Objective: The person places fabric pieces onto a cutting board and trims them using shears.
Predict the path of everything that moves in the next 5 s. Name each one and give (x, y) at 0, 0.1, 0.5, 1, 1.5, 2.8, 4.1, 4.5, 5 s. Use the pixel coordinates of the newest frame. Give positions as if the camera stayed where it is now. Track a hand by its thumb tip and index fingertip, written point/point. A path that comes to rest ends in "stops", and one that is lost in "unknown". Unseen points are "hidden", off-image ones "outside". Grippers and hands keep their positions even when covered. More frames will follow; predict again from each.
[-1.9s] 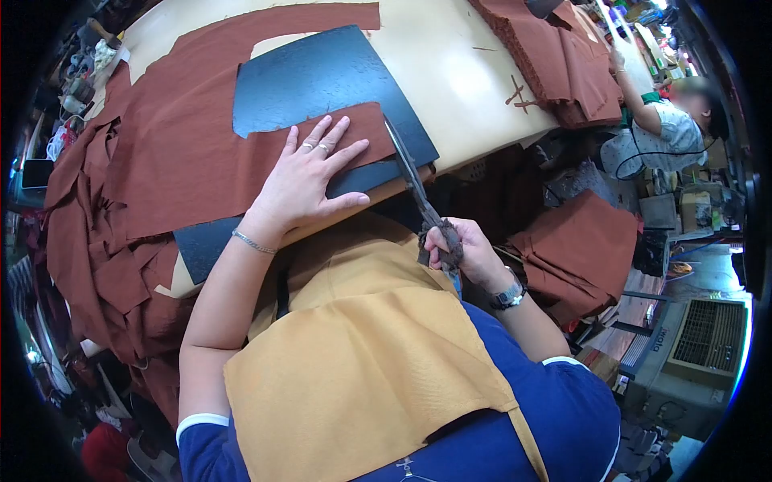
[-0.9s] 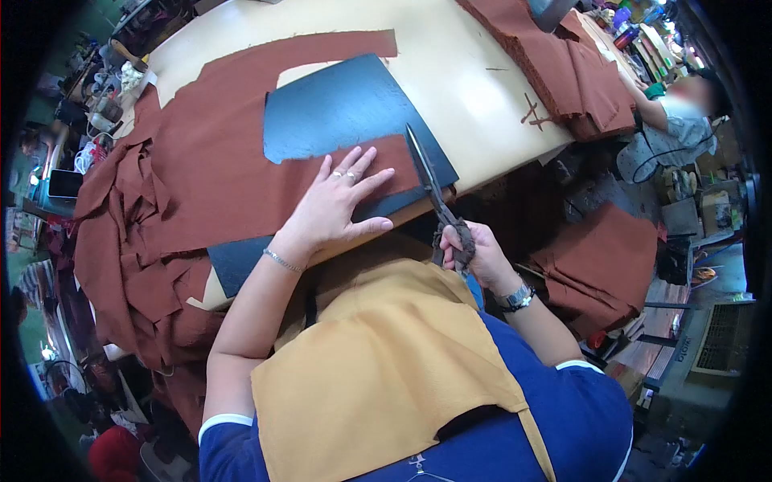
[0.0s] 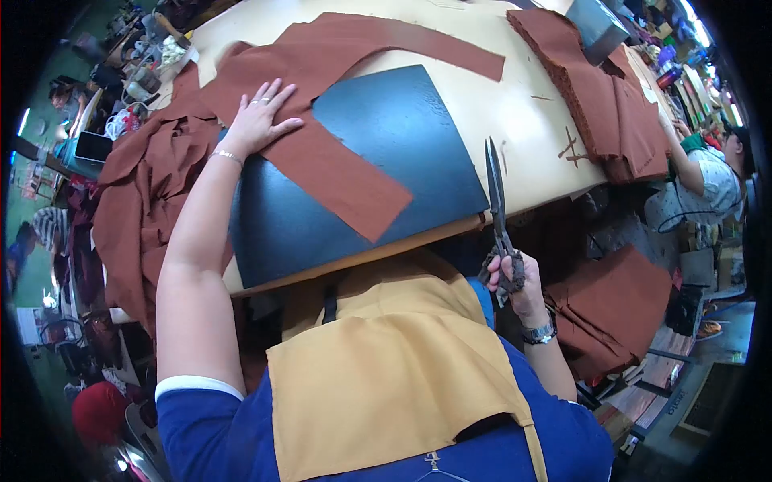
large shears with cloth-wrapped handles: (499, 229) (490, 229) (456, 236) (437, 234) (442, 236) (435, 233) (411, 232) (424, 239) (398, 243)
rust-brown fabric piece with two straps: (280, 82) (267, 79) (247, 85) (256, 91) (283, 80) (284, 83) (292, 98) (294, 109) (292, 114)
left hand: (302, 124)/(294, 85) (282, 125)/(270, 88) (332, 219)/(330, 186) (345, 224)/(346, 196) (355, 231)/(349, 195) (354, 234)/(327, 181) (340, 242)/(311, 183) (340, 250)/(313, 194) (343, 253)/(313, 197)
right hand: (502, 258)/(492, 266) (495, 260)/(487, 269) (481, 265)/(482, 280) (473, 252)/(470, 273) (465, 266)/(466, 272) (452, 260)/(456, 270) (434, 250)/(440, 273) (451, 259)/(454, 279) (422, 260)/(428, 281)

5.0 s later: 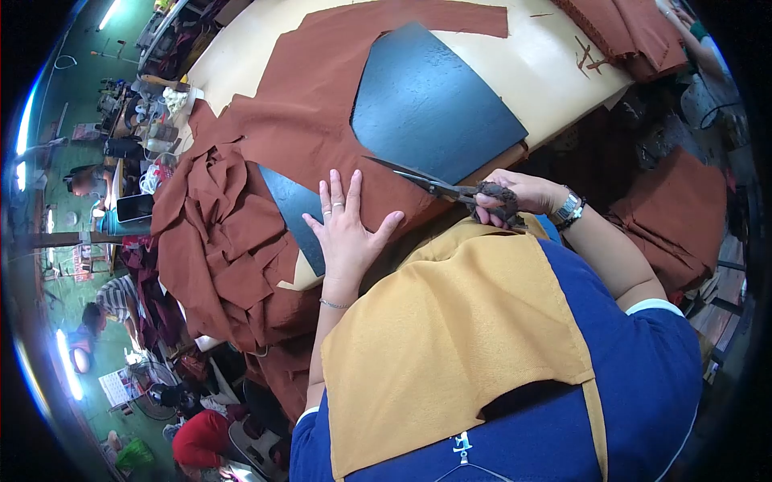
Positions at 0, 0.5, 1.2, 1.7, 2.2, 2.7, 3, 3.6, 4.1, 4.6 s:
rust-brown fabric piece with two straps: (308, 106) (303, 112) (303, 120) (305, 122) (308, 116) (306, 124) (306, 131) (311, 133) (306, 142) (312, 142)
left hand: (399, 216)/(355, 173) (388, 208)/(350, 172) (377, 201)/(335, 163) (390, 205)/(341, 169) (359, 184)/(331, 138) (371, 192)/(338, 146) (378, 192)/(342, 151) (366, 172)/(344, 125) (379, 178)/(345, 132) unknown
right hand: (473, 201)/(487, 221) (474, 211)/(478, 221) (459, 209)/(471, 221) (456, 210)/(465, 221) (457, 211)/(467, 223) (455, 211)/(467, 224) (455, 211)/(466, 222) (464, 210)/(476, 225) (462, 207)/(473, 223) (462, 202)/(473, 221)

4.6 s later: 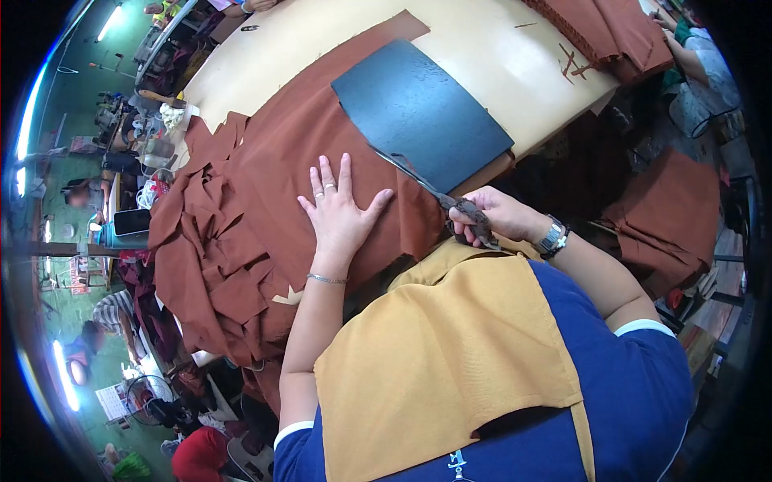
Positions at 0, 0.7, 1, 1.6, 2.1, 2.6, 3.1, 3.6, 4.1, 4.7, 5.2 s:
large shears with cloth-wrapped handles: (437, 195) (434, 189) (442, 191) (446, 190) (448, 189) (467, 203) (455, 197) (453, 197) (448, 194) (443, 187) (442, 187)
rust-brown fabric piece with two straps: (304, 158) (313, 159) (311, 170) (314, 170) (316, 170) (316, 170) (318, 169) (317, 171) hidden hidden (322, 175)
right hand: (450, 212)/(461, 230) (445, 205)/(456, 224) (452, 208)/(463, 227) (456, 208)/(470, 227) (458, 207)/(471, 226) (490, 214)/(500, 239) (467, 218)/(479, 234) (464, 220)/(474, 233) (458, 212)/(471, 229) (453, 204)/(466, 223) (453, 206)/(467, 222)

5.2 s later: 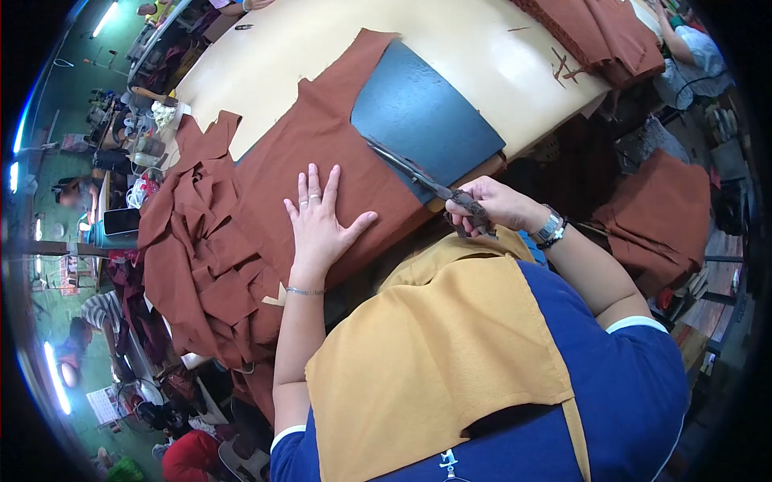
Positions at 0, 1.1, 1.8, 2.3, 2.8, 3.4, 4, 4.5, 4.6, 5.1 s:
large shears with cloth-wrapped handles: (434, 187) (437, 192) (414, 186) (414, 186) (418, 186) stops
rust-brown fabric piece with two straps: (314, 175) hidden (332, 198) (341, 211) (348, 217) (355, 214) (356, 214) (356, 213) (356, 208) (378, 219)
right hand: (445, 206)/(459, 222) (449, 212)/(462, 228) (436, 206)/(447, 221) (433, 205)/(444, 220) (437, 205)/(449, 221) (436, 203)/(447, 220) (434, 198)/(443, 215) stops

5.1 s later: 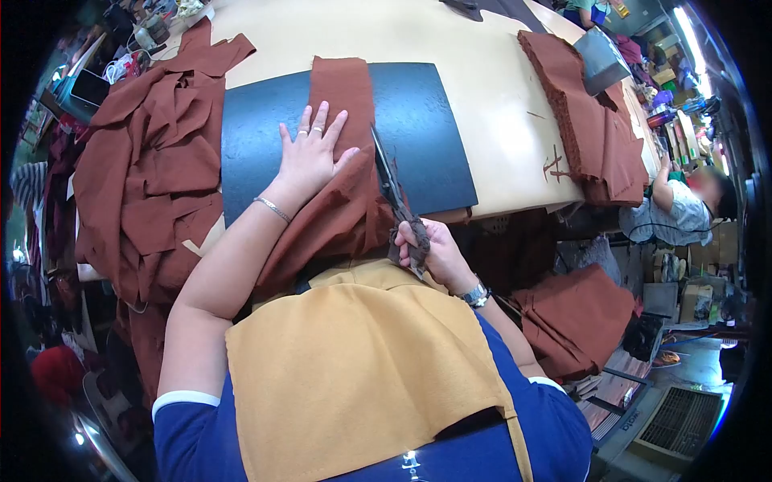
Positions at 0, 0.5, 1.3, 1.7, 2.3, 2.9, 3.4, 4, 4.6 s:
large shears with cloth-wrapped handles: (397, 200) (397, 202) (400, 198) (406, 193) (404, 192) (403, 199) (422, 181) (446, 216) (444, 211)
rust-brown fabric piece with two straps: (333, 214) (343, 219) (349, 212) (355, 194) hidden hidden (348, 222) (312, 212) (309, 217)
left hand: (353, 152)/(343, 114) (360, 169)/(350, 128) (367, 196)/(359, 151) (368, 207)/(363, 160) unknown
right hand: (404, 225)/(399, 239) (401, 224)/(396, 239) (402, 217)/(395, 229) (406, 207)/(396, 226) (411, 207)/(400, 229) (405, 217)/(398, 237) (429, 194)/(413, 211) (480, 236)/(464, 259) (459, 234)/(456, 248)

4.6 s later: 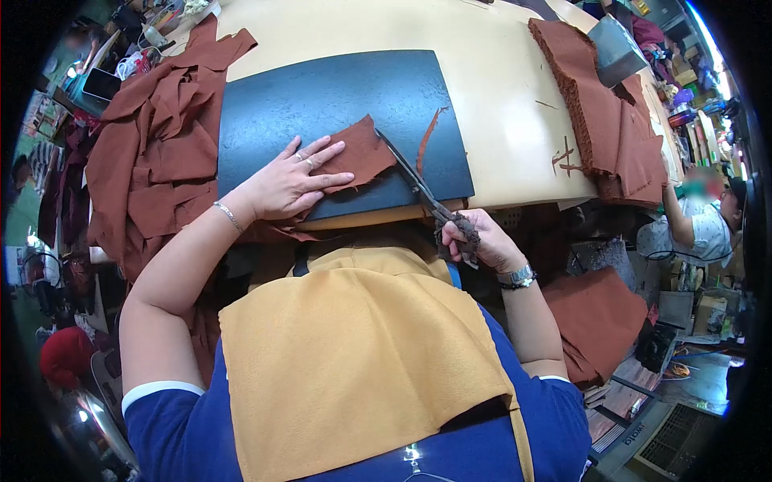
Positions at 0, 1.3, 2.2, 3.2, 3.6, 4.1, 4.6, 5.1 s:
large shears with cloth-wrapped handles: (432, 201) (545, 135) (535, 129) (536, 135) (521, 114) (496, 123) stops
rust-brown fabric piece with two straps: (296, 205) (294, 129) (320, 134) (267, 77) (224, 69) (202, 74) stops
left hand: (317, 191)/(348, 177) outside (290, 119)/(285, 112) (278, 93)/(242, 60) (153, 96)/(158, 85) (246, 91)/(227, 65) (330, 117)/(329, 91) (302, 131)/(298, 105)
right hand: (447, 225)/(446, 240) (532, 146)/(524, 142) (527, 143)/(518, 138) (528, 139)/(517, 140) (514, 124)/(514, 141) (529, 114)/(538, 102) (531, 240)/(545, 226) (558, 297)/(561, 301)

